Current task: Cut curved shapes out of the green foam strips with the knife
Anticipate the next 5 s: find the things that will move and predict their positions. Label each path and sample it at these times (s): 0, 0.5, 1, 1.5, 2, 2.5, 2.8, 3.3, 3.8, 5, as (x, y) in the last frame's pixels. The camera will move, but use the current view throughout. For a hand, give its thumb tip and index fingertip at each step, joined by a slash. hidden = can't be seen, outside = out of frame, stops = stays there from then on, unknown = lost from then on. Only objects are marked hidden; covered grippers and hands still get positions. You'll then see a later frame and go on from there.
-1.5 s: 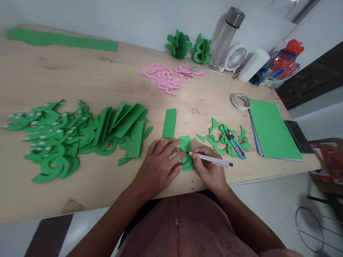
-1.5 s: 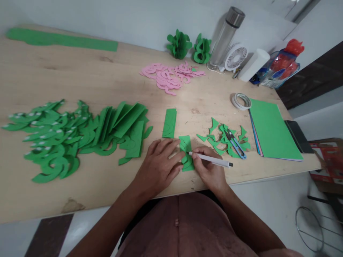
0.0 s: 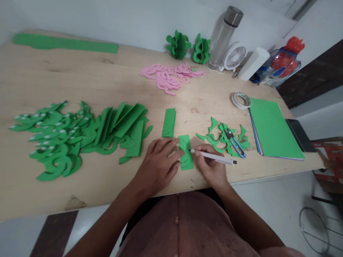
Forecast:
white pen with black tip: (214, 157) (215, 158) (210, 175) (206, 185) (207, 184) (208, 186) (206, 186) (205, 190) stops
right hand: (196, 151)/(194, 153) (196, 152)/(195, 153) (194, 162)/(188, 156) (193, 166)/(186, 160) (193, 166)/(186, 159) (192, 168)/(184, 161) (193, 167)/(185, 161) (190, 171)/(181, 166) stops

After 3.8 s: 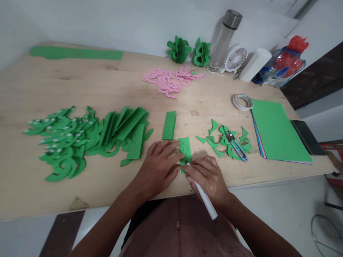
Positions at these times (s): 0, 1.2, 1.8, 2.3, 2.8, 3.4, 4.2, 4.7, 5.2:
white pen with black tip: (204, 195) (205, 195) (205, 194) (204, 193) (215, 180) (204, 189) (215, 180) (207, 181) (207, 182)
right hand: (189, 174)/(180, 169) (190, 175)/(181, 170) (190, 174)/(182, 169) (191, 173)/(182, 165) (197, 171)/(190, 165) (191, 172)/(184, 163) (194, 173)/(189, 169) (189, 174)/(187, 175) (189, 174)/(186, 176)

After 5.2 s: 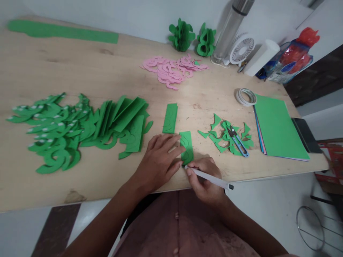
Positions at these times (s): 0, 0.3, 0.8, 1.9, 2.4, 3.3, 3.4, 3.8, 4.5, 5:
white pen with black tip: (209, 177) (210, 177) (211, 177) (213, 175) (211, 177) (214, 175) (215, 175) (216, 174) (223, 172) (210, 182)
right hand: (191, 168)/(188, 171) (192, 168)/(189, 170) (192, 168)/(190, 170) (194, 167)/(191, 169) (191, 168)/(189, 170) (195, 166)/(192, 169) (196, 166)/(193, 168) (196, 165)/(194, 168) (202, 162)/(199, 164) (195, 165)/(190, 158)

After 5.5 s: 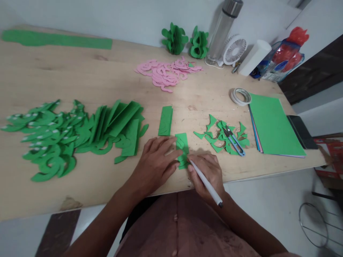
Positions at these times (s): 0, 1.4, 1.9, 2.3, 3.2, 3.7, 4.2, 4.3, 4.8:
white pen with black tip: (206, 183) (207, 156) (207, 156) (209, 158) (211, 166) (211, 168) (216, 172) (212, 177) (206, 185)
right hand: (191, 166)/(184, 159) (189, 150)/(187, 153) (190, 151)/(188, 153) (191, 152)/(188, 154) (194, 157)/(192, 158) (195, 160)/(192, 160) (198, 161)/(193, 158) (196, 164)/(189, 158) (191, 166)/(184, 160)

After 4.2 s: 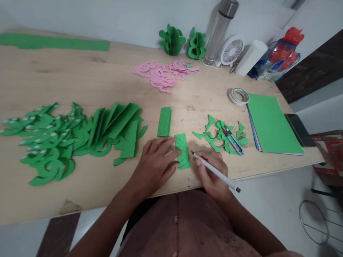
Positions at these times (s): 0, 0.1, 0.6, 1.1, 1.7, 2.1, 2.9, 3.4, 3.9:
white pen with black tip: (215, 171) (211, 176) (205, 185) (216, 169) (214, 167) stops
right hand: (197, 161)/(192, 158) (195, 164)/(188, 158) (190, 166)/(183, 160) (197, 162)/(190, 157) (195, 159)/(192, 158) stops

